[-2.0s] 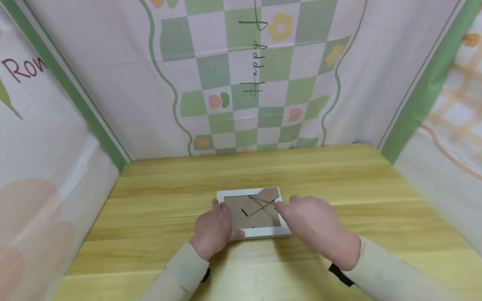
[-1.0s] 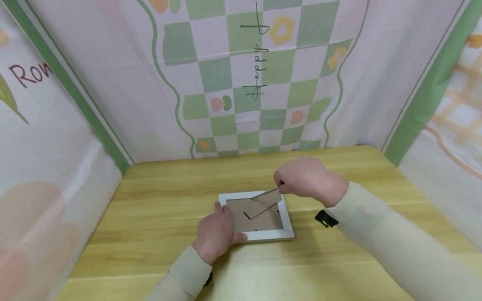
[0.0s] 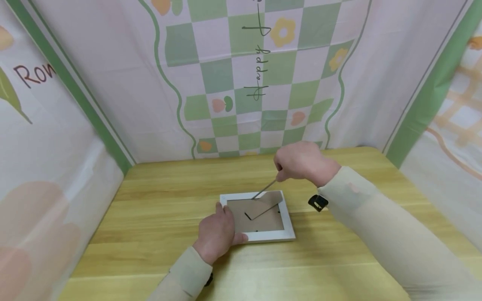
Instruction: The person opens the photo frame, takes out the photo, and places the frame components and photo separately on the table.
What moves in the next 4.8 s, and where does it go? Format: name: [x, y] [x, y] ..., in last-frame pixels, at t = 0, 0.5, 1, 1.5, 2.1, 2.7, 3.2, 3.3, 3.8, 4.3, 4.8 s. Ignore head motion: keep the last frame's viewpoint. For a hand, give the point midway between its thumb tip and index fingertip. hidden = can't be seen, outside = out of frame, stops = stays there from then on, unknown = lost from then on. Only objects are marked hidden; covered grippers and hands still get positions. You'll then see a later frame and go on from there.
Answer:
black-handled screwdriver: [276, 180] [275, 175] [276, 172] [280, 181] [279, 182] [274, 182] [268, 176] [268, 175] [267, 171] [267, 174] [272, 175]
right hand: [295, 178] [292, 173] [291, 171] [299, 181] [297, 184] [293, 181] [286, 171] [284, 170] [284, 165] [283, 169] [292, 171]

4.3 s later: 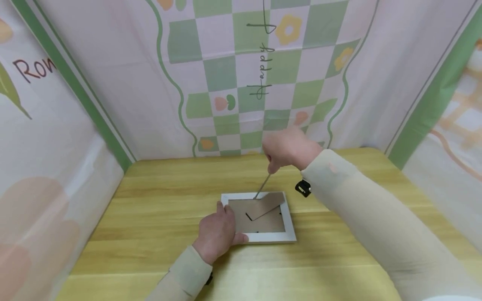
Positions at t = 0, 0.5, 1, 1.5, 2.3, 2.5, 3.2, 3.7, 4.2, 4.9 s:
black-handled screwdriver: [270, 175] [275, 175] [280, 175] [283, 178] [282, 180] [282, 181] [284, 184] [287, 185] stops
left hand: [248, 223] [248, 224] [247, 224] [246, 226] [243, 228] [238, 218] [242, 220] [245, 226] [242, 239] [245, 248]
right hand: [286, 169] [296, 172] [298, 179] [301, 183] [299, 185] [299, 186] [301, 189] [303, 192] stops

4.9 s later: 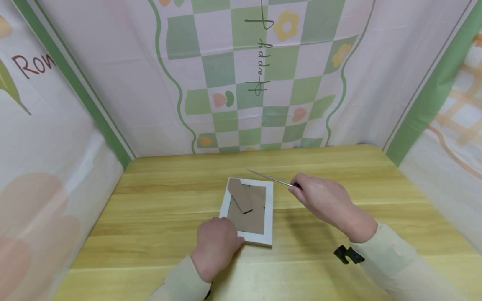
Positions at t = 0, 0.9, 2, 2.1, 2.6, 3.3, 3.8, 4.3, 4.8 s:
black-handled screwdriver: [285, 183] [287, 185] [283, 196] [283, 197] [280, 202] [274, 208] [273, 207] [276, 196] [276, 184]
left hand: [244, 243] [245, 220] stops
right hand: [302, 189] [304, 190] [297, 200] [296, 201] [293, 206] [292, 211] [291, 212] [288, 198] [287, 185]

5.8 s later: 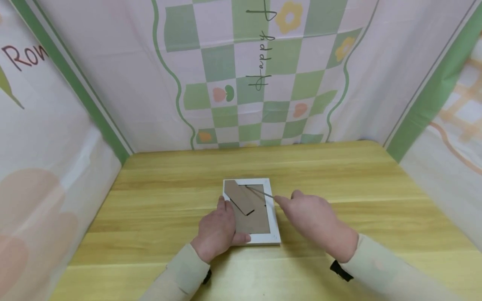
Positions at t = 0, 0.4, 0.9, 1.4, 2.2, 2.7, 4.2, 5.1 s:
black-handled screwdriver: [276, 198] [276, 193] [274, 177] [274, 168] [276, 162] [280, 167] [275, 175] [275, 162]
right hand: [296, 201] [293, 195] [284, 179] [285, 168] [288, 161] [292, 168] [293, 177] [288, 161]

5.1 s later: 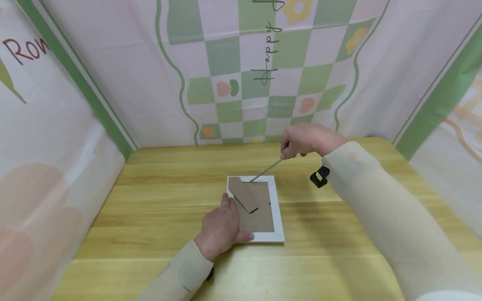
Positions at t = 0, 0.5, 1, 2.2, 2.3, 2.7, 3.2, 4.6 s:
black-handled screwdriver: [280, 160] [282, 156] [284, 163] [287, 167] [287, 167] [288, 169] [290, 171] [289, 178]
right hand: [293, 158] [294, 154] [297, 162] [303, 171] [303, 172] [305, 174] [307, 178] [305, 184]

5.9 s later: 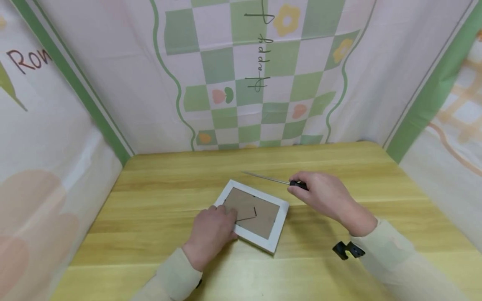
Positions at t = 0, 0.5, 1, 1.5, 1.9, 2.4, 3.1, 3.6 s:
black-handled screwdriver: [285, 182] [286, 185] [286, 188] [289, 194] [289, 204] [288, 211] [285, 217] [282, 220]
left hand: [243, 230] [249, 233] [249, 229] [252, 229] [255, 224] stops
right hand: [299, 187] [300, 189] [301, 192] [304, 196] [307, 207] [304, 216] [299, 222] [295, 224]

